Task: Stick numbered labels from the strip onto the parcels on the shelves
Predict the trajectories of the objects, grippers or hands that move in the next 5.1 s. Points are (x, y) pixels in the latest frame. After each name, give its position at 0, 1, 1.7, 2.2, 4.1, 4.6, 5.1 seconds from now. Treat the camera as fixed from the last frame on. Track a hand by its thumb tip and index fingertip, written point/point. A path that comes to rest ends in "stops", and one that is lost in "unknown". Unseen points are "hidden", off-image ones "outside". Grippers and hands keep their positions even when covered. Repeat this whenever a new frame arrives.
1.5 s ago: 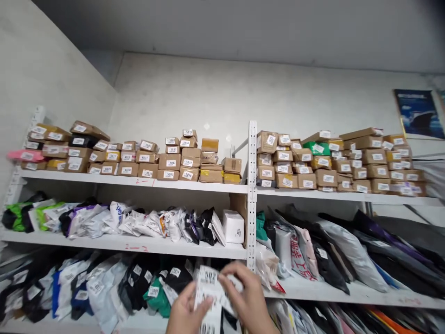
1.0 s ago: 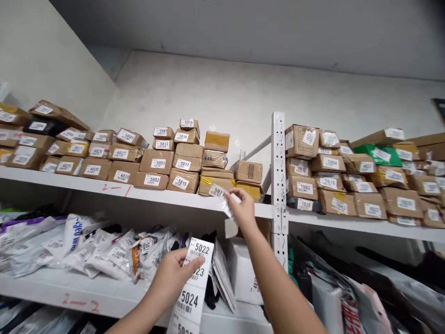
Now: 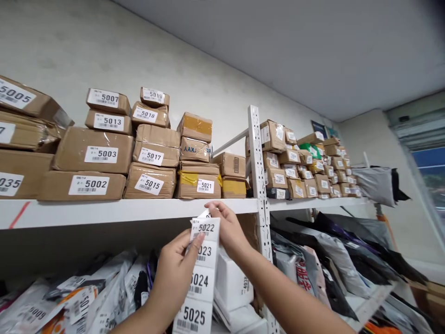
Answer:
strip of numbered labels: (198, 276) (207, 239) (181, 254) (196, 250) hidden (164, 258) (203, 260)
small cardboard box with orange tape: (195, 128) (195, 128) (195, 128) (195, 128) (225, 133) (193, 127) (197, 128)
label 5022: (205, 228) (192, 175) (196, 148) stops
label 5023: (202, 252) (195, 190) (178, 193) (185, 181) hidden (195, 127) (195, 127)
label 5024: (197, 282) (198, 208) (180, 212) (189, 198) hidden (166, 225) (202, 227)
label 5025: (193, 317) (202, 226) (180, 237) (191, 218) hidden (165, 249) (203, 249)
label 5041: hidden (208, 250) (181, 264) (194, 243) hidden (163, 279) (202, 276)
label 5042: hidden (215, 277) (184, 292) (198, 270) hidden hidden hidden
left hand: (206, 234)/(210, 234) (203, 202)/(194, 212) (177, 200)/(170, 222) (193, 185)/(187, 198) unknown
right hand: (213, 203)/(210, 207) (201, 163)/(200, 166) (190, 165)/(187, 157) (191, 176)/(190, 176) (211, 148)/(246, 133) (184, 126)/(209, 114) (204, 220)/(203, 217)

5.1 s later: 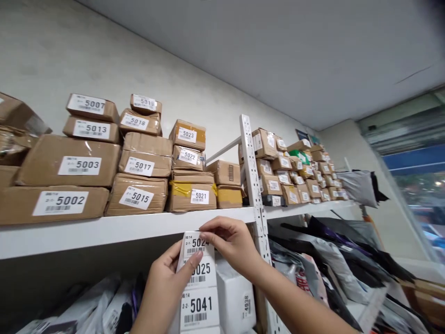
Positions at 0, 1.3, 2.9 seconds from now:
strip of numbered labels: (199, 286) (221, 304) outside
label 5024: (197, 244) (229, 199) (229, 199)
label 5025: (199, 271) (209, 246) (224, 177)
label 5041: (199, 307) (214, 271) outside
label 5042: hidden (218, 304) outside
left hand: (202, 249)/(200, 244) (212, 261)/(213, 268) outside
right hand: (199, 236)/(198, 232) (219, 243)/(215, 235) outside

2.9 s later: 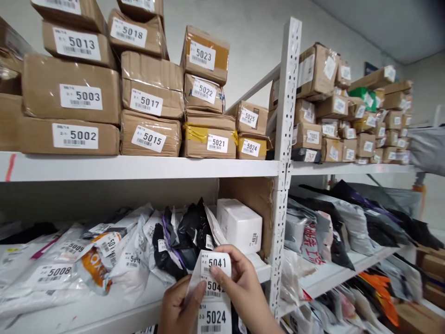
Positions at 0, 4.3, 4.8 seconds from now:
strip of numbered labels: (212, 297) (221, 254) (220, 257)
label 5041: (216, 264) (219, 240) (214, 240)
label 5042: (213, 289) (197, 284) (196, 273)
flat white mailer with yellow-marked shipping label: (216, 227) (231, 224) (231, 225)
left hand: (206, 278)/(210, 295) (220, 235)/(227, 221) (214, 235)/(225, 222)
right hand: (210, 273)/(211, 260) (228, 242)/(222, 261) unknown

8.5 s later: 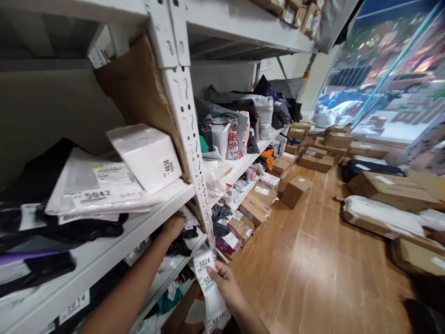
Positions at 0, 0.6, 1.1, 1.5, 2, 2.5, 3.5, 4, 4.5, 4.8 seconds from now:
strip of numbered labels: (210, 288) (200, 246) (192, 240) (191, 243) (188, 247) (198, 262) (220, 259) (233, 254) (240, 257) (238, 273)
label 5024: (204, 263) (195, 233) (187, 229) (183, 230) (179, 236) (180, 237) (204, 233) (202, 232) hidden hidden
label 5031: (208, 282) (199, 244) (191, 237) (187, 239) (193, 250) (200, 263) (213, 247) (227, 242) (235, 246) (234, 262)
left hand: (181, 224)/(188, 223) (175, 237)/(180, 239) (176, 240)/(181, 241) (182, 227)/(181, 230) (179, 231)/(178, 234) (179, 232)/(179, 233) (195, 235)/(193, 234) (191, 222)/(186, 211) unknown
right hand: (208, 267)/(203, 272) (198, 233)/(198, 242) (190, 227)/(190, 236) (187, 230)/(188, 239) (183, 235)/(185, 243) (194, 241)/(200, 253) (220, 246)/(221, 258) (233, 242)/(236, 254) (241, 246)/(243, 257) (239, 264)/(237, 274)

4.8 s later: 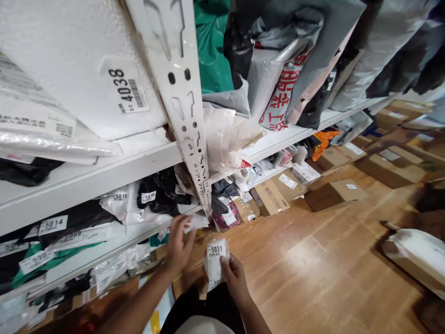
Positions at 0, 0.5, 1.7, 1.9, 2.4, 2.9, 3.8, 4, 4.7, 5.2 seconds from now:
strip of numbered labels: (216, 263) (189, 280) (200, 245) (199, 248) (199, 248) (194, 251) (189, 240) (189, 239) (188, 242) (190, 247)
label 5031: (216, 250) (188, 265) (199, 236) hidden hidden hidden (191, 227) (189, 227) stops
thin white plastic mailer: hidden (187, 225) (194, 219) (195, 219) (196, 217) (196, 215) (193, 222) stops
left hand: (192, 222)/(190, 213) (187, 258)/(186, 251) (193, 227)/(190, 223) (198, 230)/(193, 218) (198, 225)/(194, 215) (200, 222)/(198, 213) (183, 224)/(187, 224) (186, 223)/(189, 224) stops
right hand: (221, 257)/(216, 261) (195, 272)/(196, 273) (200, 238)/(201, 239) (199, 237)/(199, 235) (197, 237)/(197, 237) (191, 238)/(191, 237) (191, 229)/(191, 227) (190, 229)/(190, 230) (189, 231)/(191, 234) (194, 235)/(194, 240)

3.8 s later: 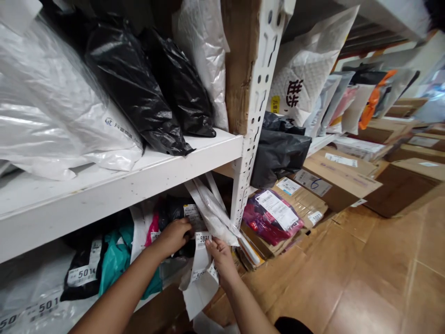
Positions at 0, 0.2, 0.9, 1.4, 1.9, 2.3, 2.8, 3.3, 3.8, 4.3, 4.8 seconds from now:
strip of numbered labels: (200, 274) (202, 273) (199, 282) (205, 298) (209, 292) (210, 308) (221, 320) (233, 314) (225, 304) (226, 312) (229, 300)
label 5031: (203, 239) (199, 243) (194, 241) (193, 242) (191, 241) (193, 242) stops
left hand: (186, 237)/(193, 238) (192, 233)/(198, 236) (193, 237)/(193, 238) (194, 238)/(193, 237) (191, 237)/(196, 231) (191, 240)/(195, 238) (202, 283)/(192, 287) (230, 298)/(231, 300) (209, 284)/(215, 282) (217, 291)/(197, 263) (213, 272)/(209, 264)
right hand: (206, 240)/(204, 242) (201, 242)/(202, 250) (199, 249)/(203, 261) (213, 258)/(212, 278) (210, 249)/(216, 272) (215, 263)/(220, 291) (238, 256)/(218, 278) (245, 254)/(233, 269) (232, 278)/(230, 275) (242, 265)/(243, 274) (229, 274)/(226, 271)

